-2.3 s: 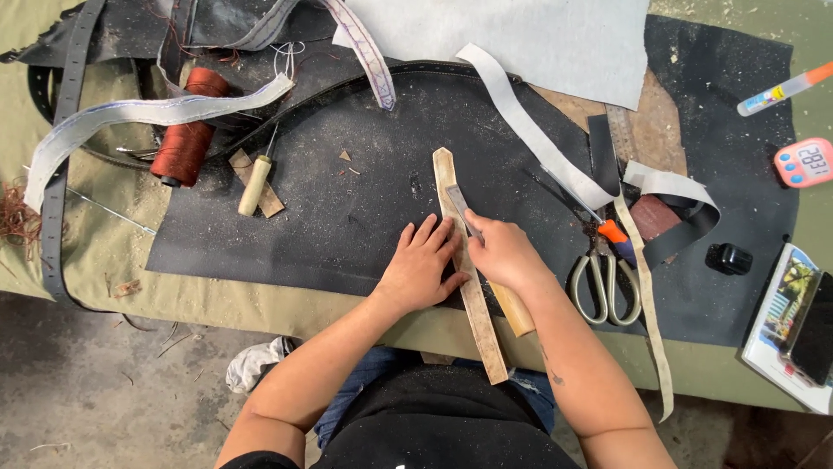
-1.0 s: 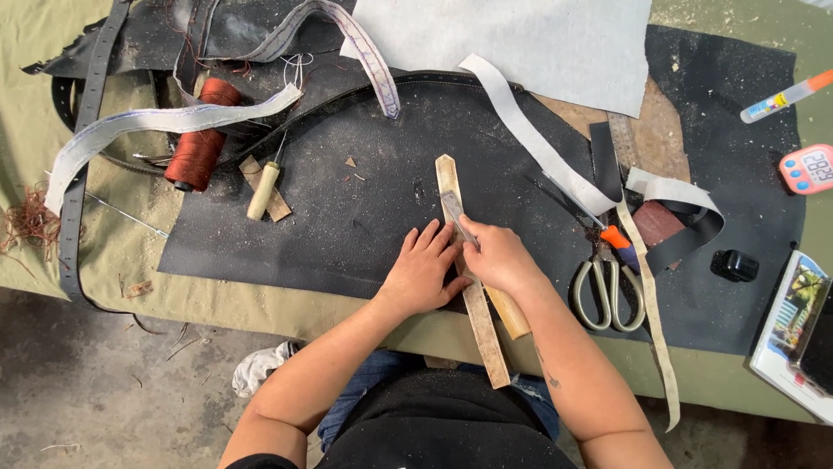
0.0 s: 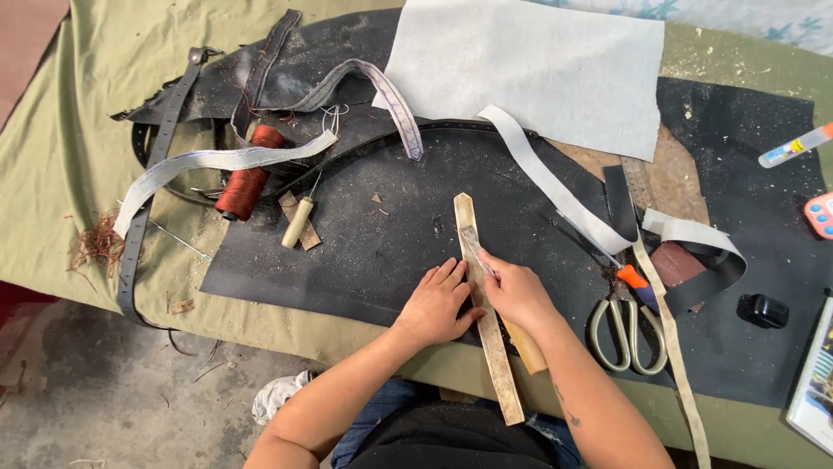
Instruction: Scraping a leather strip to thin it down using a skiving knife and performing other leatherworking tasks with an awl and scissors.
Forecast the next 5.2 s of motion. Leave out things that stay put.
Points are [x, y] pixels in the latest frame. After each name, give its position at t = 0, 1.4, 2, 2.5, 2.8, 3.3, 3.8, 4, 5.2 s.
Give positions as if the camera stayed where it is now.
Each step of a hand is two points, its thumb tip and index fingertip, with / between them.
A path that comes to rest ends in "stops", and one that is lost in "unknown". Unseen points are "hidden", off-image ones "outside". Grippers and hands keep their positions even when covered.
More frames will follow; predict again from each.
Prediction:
wooden-handled skiving knife: [502, 305] [513, 335] [519, 336] [507, 317] [510, 328] [536, 342] [512, 324] [520, 336] [560, 314]
tan leather strip with pointed tip: [487, 313] [487, 312] [486, 312] [486, 311] [485, 310] [486, 311] [485, 311] [487, 308] [439, 228]
left hand: [480, 313]/[472, 283] [481, 314]/[472, 285] [480, 315]/[472, 285] [479, 314]/[471, 285] [480, 314]/[472, 285] [479, 313]/[472, 285] [480, 317]/[473, 305] [482, 329]/[476, 318] [472, 272]/[466, 245]
right hand: [491, 286]/[480, 256] [496, 317]/[485, 283] [502, 316]/[489, 284] [494, 301]/[482, 270] [496, 309]/[485, 279] [517, 330]/[510, 288] [496, 306]/[489, 274] [501, 316]/[495, 284] [548, 298]/[538, 261]

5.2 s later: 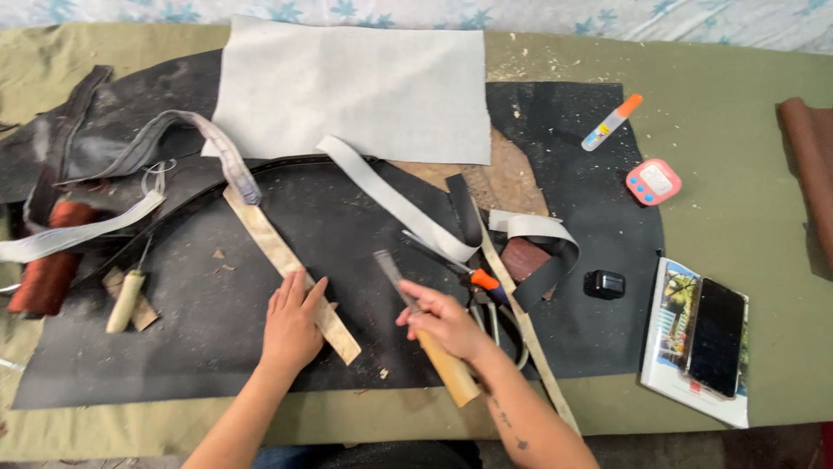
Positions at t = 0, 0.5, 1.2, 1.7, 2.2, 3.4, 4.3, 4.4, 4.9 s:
wooden-handled skiving knife: [426, 332] [403, 334] [356, 355] [334, 341] [342, 325] [332, 403] [361, 358] [365, 362] [386, 336]
tan leather strip with pointed tip: [292, 271] [295, 274] [300, 280] [297, 285] [293, 284] [294, 290] [294, 284] [295, 284] [284, 292]
left hand: [338, 308]/[327, 281] [341, 309]/[322, 277] [327, 348]/[320, 308] [317, 361]/[316, 317] [319, 355]/[314, 316] [318, 353]/[310, 326] [314, 353]/[311, 329] [314, 354]/[311, 329] [331, 369]/[313, 333]
right hand: [410, 320]/[398, 283] [388, 327]/[383, 284] [339, 345]/[327, 307] [314, 327]/[308, 294] [325, 314]/[318, 283] [300, 404]/[305, 356] [348, 361]/[335, 331] [359, 354]/[339, 339] [367, 350]/[375, 311]

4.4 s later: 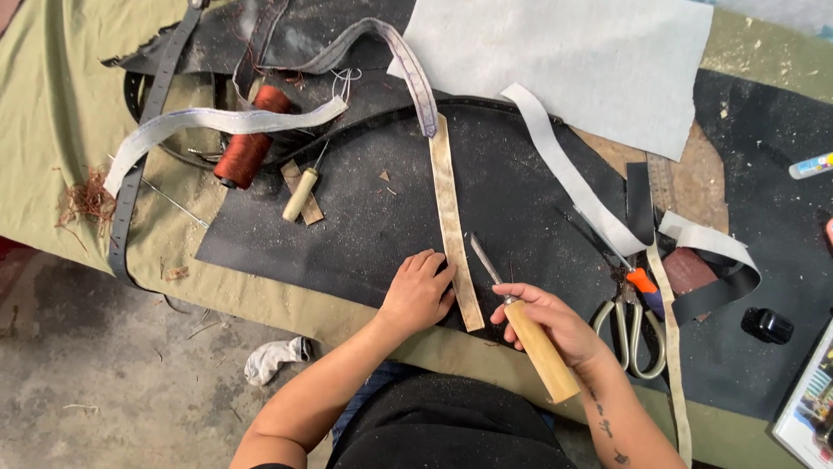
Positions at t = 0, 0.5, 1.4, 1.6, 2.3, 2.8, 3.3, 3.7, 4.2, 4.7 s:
wooden-handled skiving knife: [521, 319] [553, 302] [535, 312] [519, 316] [511, 324] [512, 318] [515, 321] [503, 293] [503, 293] [506, 299]
left hand: [452, 294]/[454, 269] [474, 313]/[459, 274] [495, 355]/[495, 308] stops
right hand: [521, 310]/[493, 289] [533, 309]/[542, 274] [502, 306]/[510, 286] [486, 305]/[493, 293] [483, 301]/[486, 298] [483, 295]/[490, 293] [485, 298]/[490, 295] [476, 276]/[481, 274] stops

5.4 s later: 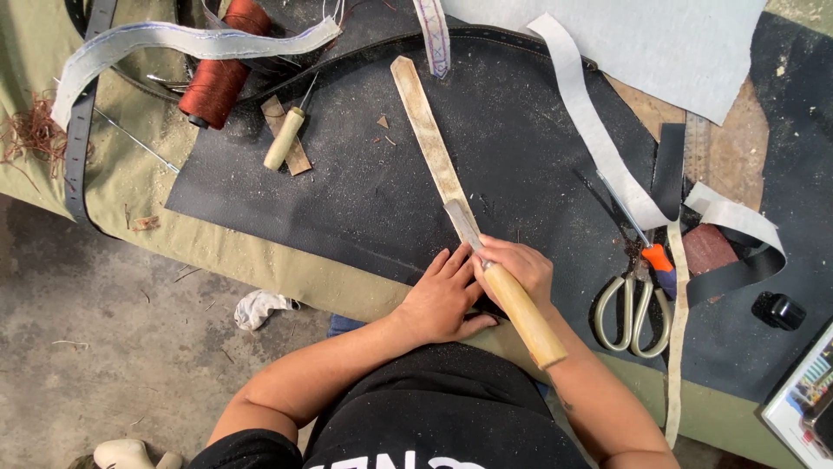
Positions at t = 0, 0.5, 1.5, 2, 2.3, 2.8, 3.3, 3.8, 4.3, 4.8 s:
wooden-handled skiving knife: [501, 281] [492, 265] [508, 280] [529, 298] [510, 291] [517, 303] [522, 304] [524, 296] [522, 279] [533, 298]
right hand: [473, 260]/[479, 258] [466, 242]/[473, 241] [478, 253]/[486, 252] [491, 272]/[499, 270] [478, 266]/[485, 265] [485, 276]/[492, 272] [492, 273]/[500, 266] [493, 273]/[501, 265] [488, 259]/[497, 248] [504, 301]/[509, 274]

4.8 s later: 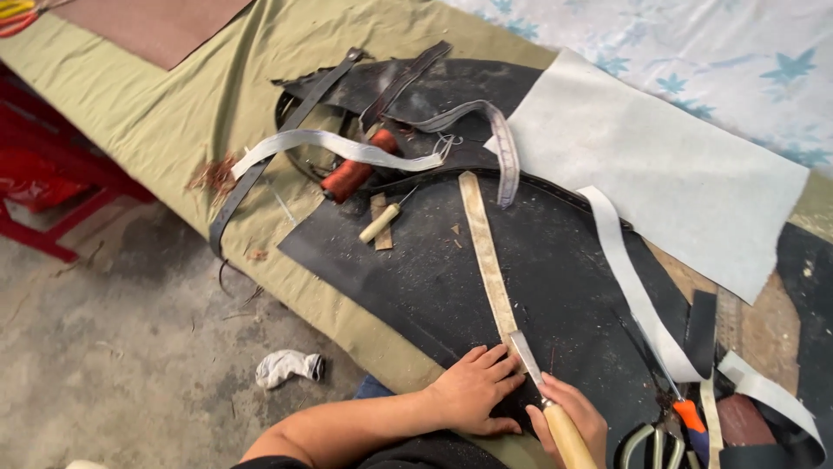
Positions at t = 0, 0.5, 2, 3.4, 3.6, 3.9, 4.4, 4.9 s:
wooden-handled skiving knife: [557, 413] [552, 417] [566, 391] [543, 386] [549, 387] [549, 407] [572, 446] [562, 442]
tan leather strip with pointed tip: [492, 276] [492, 277] [487, 253] stops
left hand: [520, 431]/[523, 375] [517, 432]/[521, 375] [519, 414]/[515, 366] [512, 397]/[509, 352] [512, 396]/[510, 356] [506, 394]/[507, 356] [498, 370]/[506, 346] [500, 370]/[508, 349]
right hand: [529, 409]/[537, 383] [524, 411]/[534, 392] [549, 435]/[555, 359] [537, 387]/[538, 347] [544, 388]/[558, 343] [540, 411]/[546, 363] [561, 449]/[556, 403] [552, 435]/[548, 394]

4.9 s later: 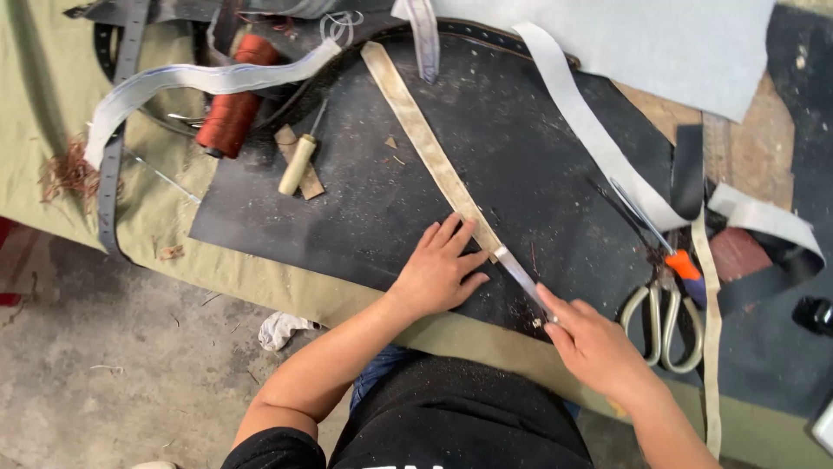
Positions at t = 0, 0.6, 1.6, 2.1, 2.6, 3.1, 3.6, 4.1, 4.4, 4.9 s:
wooden-handled skiving knife: [562, 328] [553, 331] [546, 323] [541, 320] [534, 307] [531, 306] [538, 316] [536, 316] [521, 299] [573, 295]
awl with pale wooden handle: [301, 156] [301, 156] [301, 156] [320, 156] [339, 156] [343, 159] [333, 204] stops
left hand: [485, 279]/[487, 253] [487, 282]/[488, 254] [487, 282]/[487, 257] [321, 120]/[311, 104] [355, 152]/[317, 125] [357, 156]/[323, 128] [464, 238]/[463, 188] [466, 238]/[462, 187] [466, 237]/[459, 184] [442, 214]/[450, 199]
right hand: [551, 326]/[539, 285] [546, 324]/[535, 283] [537, 315]/[527, 275] [532, 312]/[523, 271] [525, 302]/[519, 262] [524, 302]/[517, 263] [529, 310]/[521, 270] [529, 312]/[518, 272] [514, 296]/[505, 258] [561, 305]/[566, 263]

